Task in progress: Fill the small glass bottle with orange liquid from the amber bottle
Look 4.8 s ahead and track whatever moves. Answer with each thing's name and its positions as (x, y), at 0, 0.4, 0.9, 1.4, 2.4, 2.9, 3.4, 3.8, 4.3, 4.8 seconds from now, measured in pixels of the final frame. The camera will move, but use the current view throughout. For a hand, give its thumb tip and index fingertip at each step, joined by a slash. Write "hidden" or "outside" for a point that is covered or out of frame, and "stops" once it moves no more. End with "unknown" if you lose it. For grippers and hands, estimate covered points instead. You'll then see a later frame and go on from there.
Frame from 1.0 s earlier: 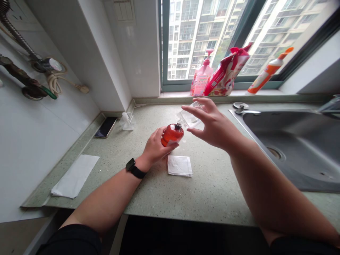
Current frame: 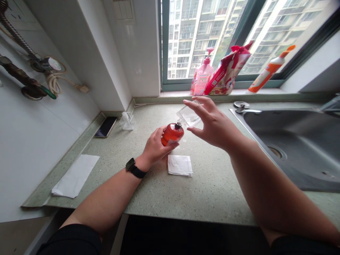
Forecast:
right hand: (190, 127)/(183, 102) (190, 126)/(183, 101) (190, 126)/(182, 101) (191, 126)/(181, 101) (190, 125)/(180, 101) (191, 125)/(180, 100) (192, 125)/(179, 101) (192, 125)/(177, 100) (189, 126)/(175, 102) (189, 126)/(181, 96)

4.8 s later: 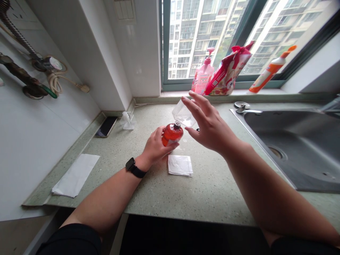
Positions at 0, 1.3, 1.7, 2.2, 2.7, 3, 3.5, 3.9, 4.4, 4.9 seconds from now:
clear square glass bottle: (184, 113) (180, 114) (178, 114) (176, 115) (175, 116) (175, 117) (175, 117) (178, 114) (180, 114) (176, 115)
right hand: (190, 126)/(182, 96) (188, 127)/(180, 98) (189, 128)/(176, 102) (189, 128)/(174, 104) (187, 127)/(171, 107) (187, 129)/(169, 108) (188, 128)/(168, 109) (188, 128)/(177, 100) (186, 128)/(182, 97) (189, 127)/(173, 104)

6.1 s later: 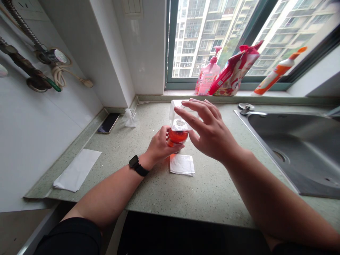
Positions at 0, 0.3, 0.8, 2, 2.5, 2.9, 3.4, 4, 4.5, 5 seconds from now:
amber bottle: (178, 138) (178, 138) (177, 137) (160, 123) (153, 121) stops
clear square glass bottle: (180, 115) (179, 116) (182, 114) (201, 119) (198, 124) (197, 126) (187, 133) (182, 135) (181, 136) (180, 137)
white pump dispenser top: hidden hidden hidden hidden (224, 131) (224, 131) (224, 131) (224, 131) (219, 132) (207, 133)
left hand: (184, 147)/(172, 134) (184, 147)/(172, 135) (184, 147)/(172, 133) (168, 128)/(156, 118) (160, 124)/(148, 117) (160, 125)/(147, 116) (183, 147)/(173, 122) (183, 144)/(176, 126) stops
right hand: (192, 127)/(174, 108) (193, 127)/(174, 108) (193, 127)/(179, 101) (204, 128)/(212, 107) (203, 130)/(205, 118) (202, 130)/(202, 121) (194, 135)/(191, 127) (205, 129)/(200, 123) (215, 133)/(214, 130) (203, 138)/(203, 134)

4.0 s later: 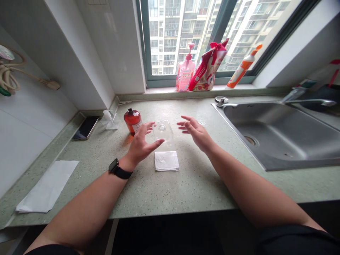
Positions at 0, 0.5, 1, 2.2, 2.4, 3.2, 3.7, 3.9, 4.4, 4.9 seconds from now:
clear square glass bottle: (163, 132) (162, 133) (161, 134) (161, 140) stops
white pump dispenser top: (202, 123) (199, 125) (186, 127) (175, 137) (174, 138) stops
left hand: (164, 141)/(156, 123) (164, 141)/(156, 126) (164, 141)/(157, 125) (167, 147)/(168, 131) (166, 147)/(169, 131) (165, 147)/(169, 132) stops
right hand: (184, 124)/(180, 118) (197, 127)/(195, 124) (184, 132)/(183, 129) (169, 142)/(172, 139) (169, 142)/(171, 139) (171, 142)/(172, 138) (171, 141)/(173, 141) (171, 143)/(172, 139) (170, 141)/(172, 141) (169, 143)/(172, 143)

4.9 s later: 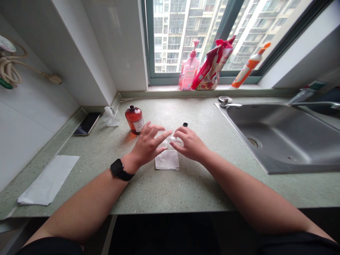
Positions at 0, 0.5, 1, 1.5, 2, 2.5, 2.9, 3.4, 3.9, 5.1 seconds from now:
amber bottle: (135, 120) (135, 120) (135, 120) (135, 120) (135, 120) (135, 120) (135, 120) (134, 120) (138, 121) (160, 135)
clear square glass bottle: (163, 140) (163, 129) (99, 97) (105, 126) (106, 128) (104, 128) stops
white pump dispenser top: (173, 139) (173, 134) (82, 92) (98, 118) stops
small black bottle cap: (185, 125) (185, 125) (185, 125) (185, 125) (185, 125) (185, 125) (185, 125) (187, 126) (185, 126) (173, 135)
left hand: (164, 145)/(171, 133) (164, 142)/(165, 126) (107, 106)/(79, 95) (115, 127)/(98, 123) (116, 131)/(103, 128) (87, 103)/(78, 97) (135, 119)/(120, 106) (143, 124)/(130, 112) (147, 127)/(135, 111) (160, 143)/(162, 126)
right hand: (170, 142)/(173, 142) (187, 129)/(176, 134) (184, 128)/(179, 130) (180, 129)/(178, 131) (178, 131)/(177, 131) (179, 130)/(178, 130) (195, 121)/(195, 119) (186, 128)/(182, 125) (182, 127)/(181, 127) (175, 137)/(170, 132)

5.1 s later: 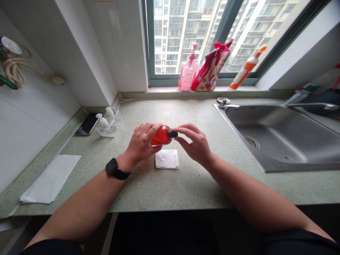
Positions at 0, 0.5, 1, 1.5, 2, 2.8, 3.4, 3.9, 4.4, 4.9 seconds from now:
amber bottle: (160, 135) (160, 134) (161, 135) (162, 138) (130, 116) (124, 118) stops
small black bottle cap: (173, 134) (171, 134) (172, 134) (175, 135) (129, 107) (120, 106) stops
left hand: (160, 143)/(163, 126) (157, 141)/(162, 125) (158, 142)/(163, 126) (162, 146)/(164, 128) (140, 122)/(124, 109) (130, 118)/(111, 102) (161, 137)/(147, 145) (158, 136)/(145, 143) (159, 137)/(146, 144) (161, 139)/(147, 145)
right hand: (175, 137)/(170, 132) (179, 135)/(173, 132) (174, 138)/(175, 137) (174, 139)/(173, 136) (174, 137)/(173, 130) (171, 142)/(169, 127) (174, 138)/(170, 136) (174, 138)/(170, 140) stops

